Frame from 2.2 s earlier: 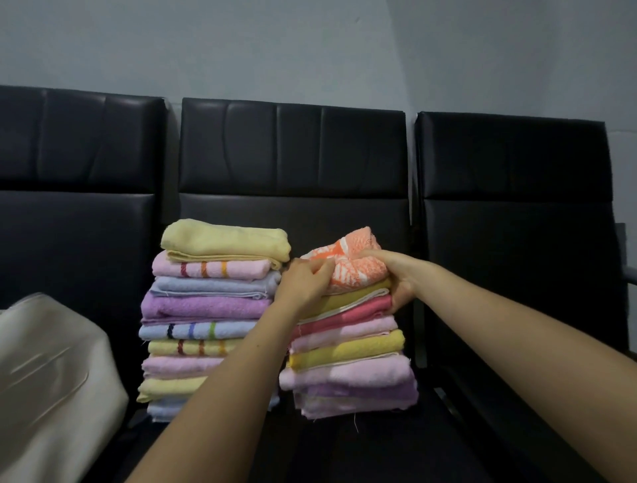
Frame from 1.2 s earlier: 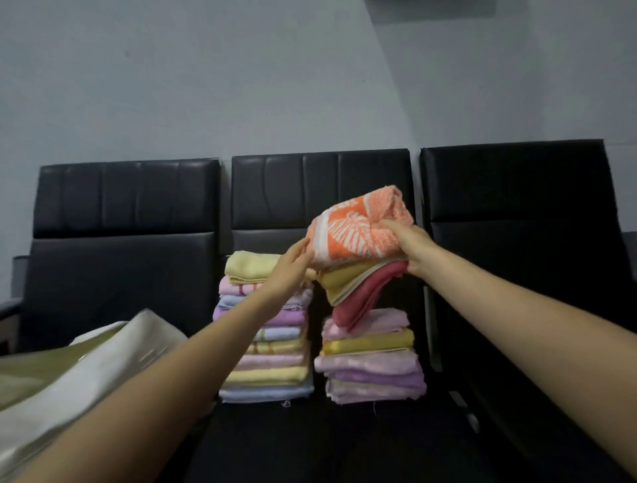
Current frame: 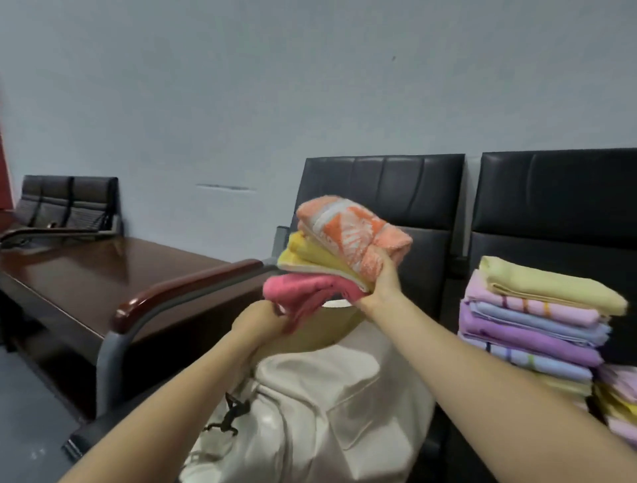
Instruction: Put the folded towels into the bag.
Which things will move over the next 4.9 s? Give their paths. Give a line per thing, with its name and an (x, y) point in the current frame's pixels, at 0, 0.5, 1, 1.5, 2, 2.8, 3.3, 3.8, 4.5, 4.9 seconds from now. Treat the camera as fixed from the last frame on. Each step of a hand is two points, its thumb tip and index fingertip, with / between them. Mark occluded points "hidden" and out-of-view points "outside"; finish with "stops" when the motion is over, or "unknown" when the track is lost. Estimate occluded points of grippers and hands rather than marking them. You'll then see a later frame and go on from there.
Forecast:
orange, mustard and red towel bundle: (333, 254) (361, 342) (343, 317) (353, 350) (357, 329) (336, 348) (339, 344) (338, 346) (328, 341) (332, 348)
white zippered bag: (314, 403) (308, 442) (308, 421) (305, 416) (317, 416) stops
left hand: (295, 312)/(287, 323) (276, 317)/(278, 324) (285, 278)/(286, 285) (271, 284)/(272, 283) (320, 329)/(344, 350) (316, 322)/(299, 327) (334, 321)/(322, 328) (330, 328)/(322, 335) (306, 315)/(305, 304) (358, 310)/(365, 305)
right hand: (369, 243)/(353, 251) (383, 332)/(392, 330) (367, 297)/(366, 307) (371, 341)/(379, 343) (385, 321)/(388, 325) (345, 319)/(353, 341) (360, 304)/(363, 322) (359, 320)/(364, 341) (346, 334)/(356, 316) (415, 320)/(407, 323)

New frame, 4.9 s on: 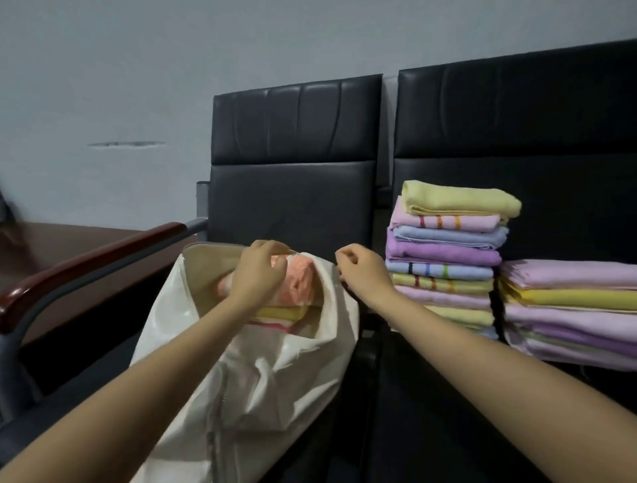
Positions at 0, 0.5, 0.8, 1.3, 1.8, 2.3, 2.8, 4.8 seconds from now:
pink and mustard folded towel pair: (569, 285) (569, 285) (565, 284) (550, 277) (444, 189) (286, 264) (257, 229) (273, 256)
left hand: (281, 255)/(289, 249) (532, 267)/(531, 257) (539, 280)/(534, 275) (521, 286)/(514, 277) (396, 210)/(427, 220) (232, 236)/(243, 260) (209, 197)/(216, 215) (257, 252)/(249, 270)
right hand: (340, 254)/(334, 258) outside (600, 253)/(592, 283) (575, 255)/(584, 263) (484, 150)/(490, 159) (305, 256)/(312, 259) (277, 224)/(278, 227) (292, 243)/(324, 242)

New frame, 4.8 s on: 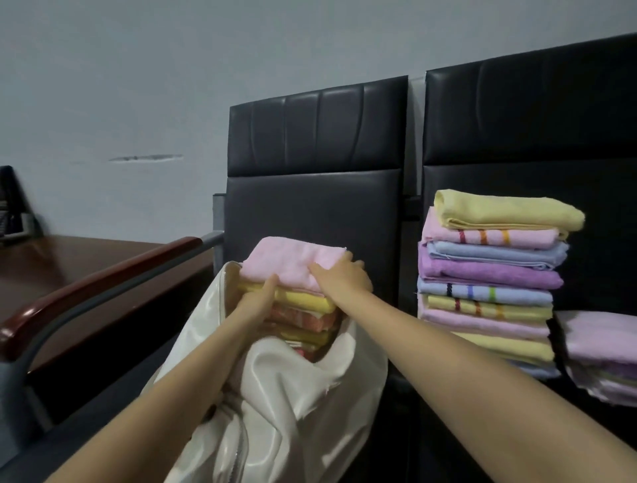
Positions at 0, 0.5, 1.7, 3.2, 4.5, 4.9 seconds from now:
pale pink and purple towel stack: (600, 354) (600, 354) (607, 419) (523, 414) (523, 414) (530, 442)
pale yellow and striped pink towel pair: (503, 219) (503, 219) (503, 219) (476, 219) (552, 365) (560, 380)
left hand: (275, 272)/(266, 290) (376, 275)/(383, 291) (617, 388)/(569, 391) (447, 229)/(440, 220) (501, 332)/(482, 347) (545, 370)/(492, 379)
right hand: (313, 260)/(347, 258) (410, 270)/(407, 281) outside (493, 196)/(512, 223) (619, 348)/(610, 371) (631, 379)/(611, 413)

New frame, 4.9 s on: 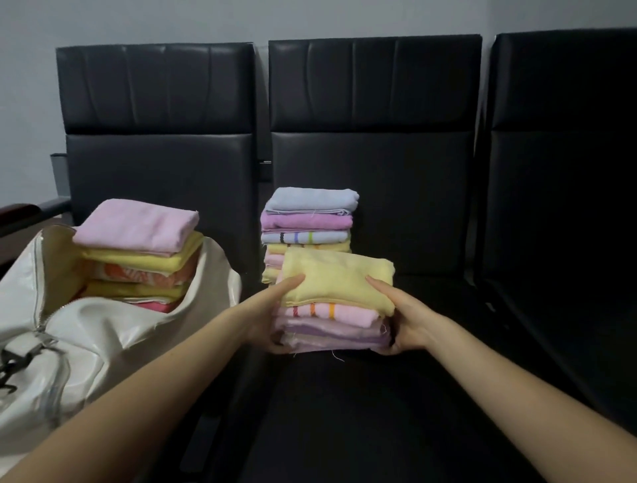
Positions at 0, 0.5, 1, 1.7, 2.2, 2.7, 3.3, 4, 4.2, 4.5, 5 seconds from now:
pale pink and purple towel stack: (333, 336) (294, 327) (121, 299) (129, 241) (107, 303) (138, 333) (135, 317) (152, 308) (156, 306) (139, 314) (105, 331)
pale yellow and striped pink towel pair: (334, 288) (303, 270) (99, 240) (114, 177) (100, 244) (103, 289) (89, 280) (121, 283) (124, 281) (107, 290) (91, 293)
white zippered bag: (105, 344) (105, 344) (105, 344) (105, 344) (105, 344) (105, 344) (105, 344) (105, 344) (105, 344) (105, 344) (150, 368)
left hand: (314, 280)/(303, 297) (264, 265)/(278, 281) (44, 238)/(80, 246) (46, 156)/(85, 197) (43, 232)/(75, 271) (54, 286)/(60, 299) (72, 291)/(67, 323) (125, 288)/(114, 256) (118, 276)/(106, 253) (95, 284)/(80, 268) (70, 355)/(41, 390)
right hand: (360, 278)/(359, 302) (330, 268)/(319, 280) (113, 236)/(132, 233) (165, 174)/(142, 193) (124, 232)/(120, 261) (106, 273)/(153, 277) (110, 265)/(156, 278) (164, 227)/(176, 233) (159, 223)/(188, 239) (118, 267)/(150, 232) (52, 349)/(89, 281)

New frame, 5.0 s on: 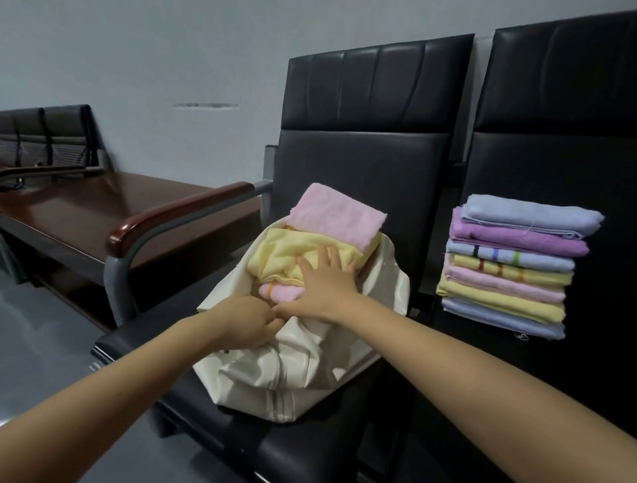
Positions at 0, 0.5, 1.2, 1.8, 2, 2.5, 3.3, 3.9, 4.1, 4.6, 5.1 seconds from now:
pale pink and purple towel stack: (304, 301) (278, 309) (280, 313) (280, 313) (280, 313) hidden hidden hidden hidden hidden hidden
blue, purple and striped towel stack: (518, 250) (518, 250) (518, 250) (518, 250) (518, 250) (518, 250) (514, 243) (506, 251) (524, 231) (433, 125) (256, 264)
white zippered bag: (304, 339) (303, 340) (306, 336) (301, 338) (304, 327) (304, 327) (304, 327) (304, 327) (304, 327) (304, 327) (298, 352)
left hand: (286, 314)/(263, 335) (274, 320)/(249, 341) (256, 310)/(237, 343) (283, 330)/(268, 353) (293, 260)/(305, 285) (511, 199)/(499, 175) (483, 218)/(480, 211) (481, 225)/(484, 214) (471, 207)/(474, 198) (309, 239)/(298, 269) (267, 332)/(260, 346)
right hand: (275, 305)/(299, 254) (285, 296)/(308, 249) (292, 291)/(289, 248) (301, 293)/(298, 250) (342, 255)/(348, 230) (600, 203)/(595, 225) (523, 212)/(522, 245) (516, 239)/(506, 250) (542, 215)/(529, 226) (501, 68)/(448, 103) (283, 264)/(271, 266)

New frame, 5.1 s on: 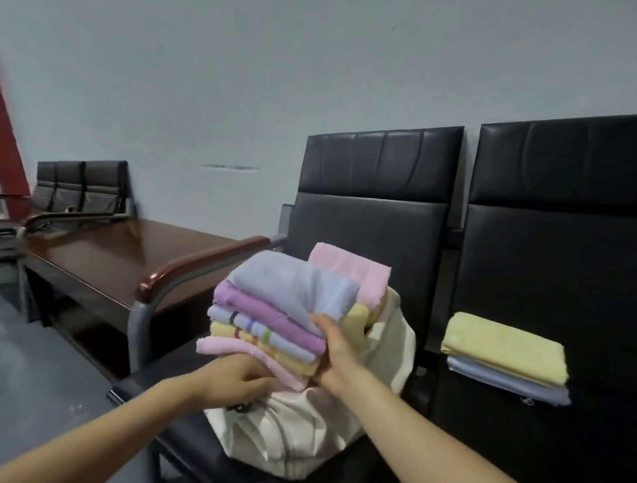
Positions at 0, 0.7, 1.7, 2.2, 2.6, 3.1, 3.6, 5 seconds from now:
pale yellow and striped pink towel pair: (355, 324) (355, 324) (346, 322) (330, 299) (360, 316) stops
blue, purple and striped towel stack: (279, 317) (312, 298) (286, 328) (292, 344) (281, 346) (287, 341) (300, 327) (311, 350)
white zippered bag: (304, 408) (301, 389) (311, 402) (311, 402) (308, 414) (313, 411) (319, 392) (310, 411)
left hand: (284, 381)/(275, 396) (260, 329)/(248, 338) (295, 292)/(302, 284) (314, 321)/(316, 300) (307, 311)/(302, 297) (316, 312)/(316, 317) (327, 309)/(321, 327) (246, 349)/(244, 353)
right hand: (302, 317)/(289, 318) (333, 295)/(333, 301) (346, 307)/(334, 298) (332, 312)/(331, 289) (326, 389)/(331, 382) (316, 408)/(328, 408) (347, 330)/(372, 350) (272, 359)/(275, 311)

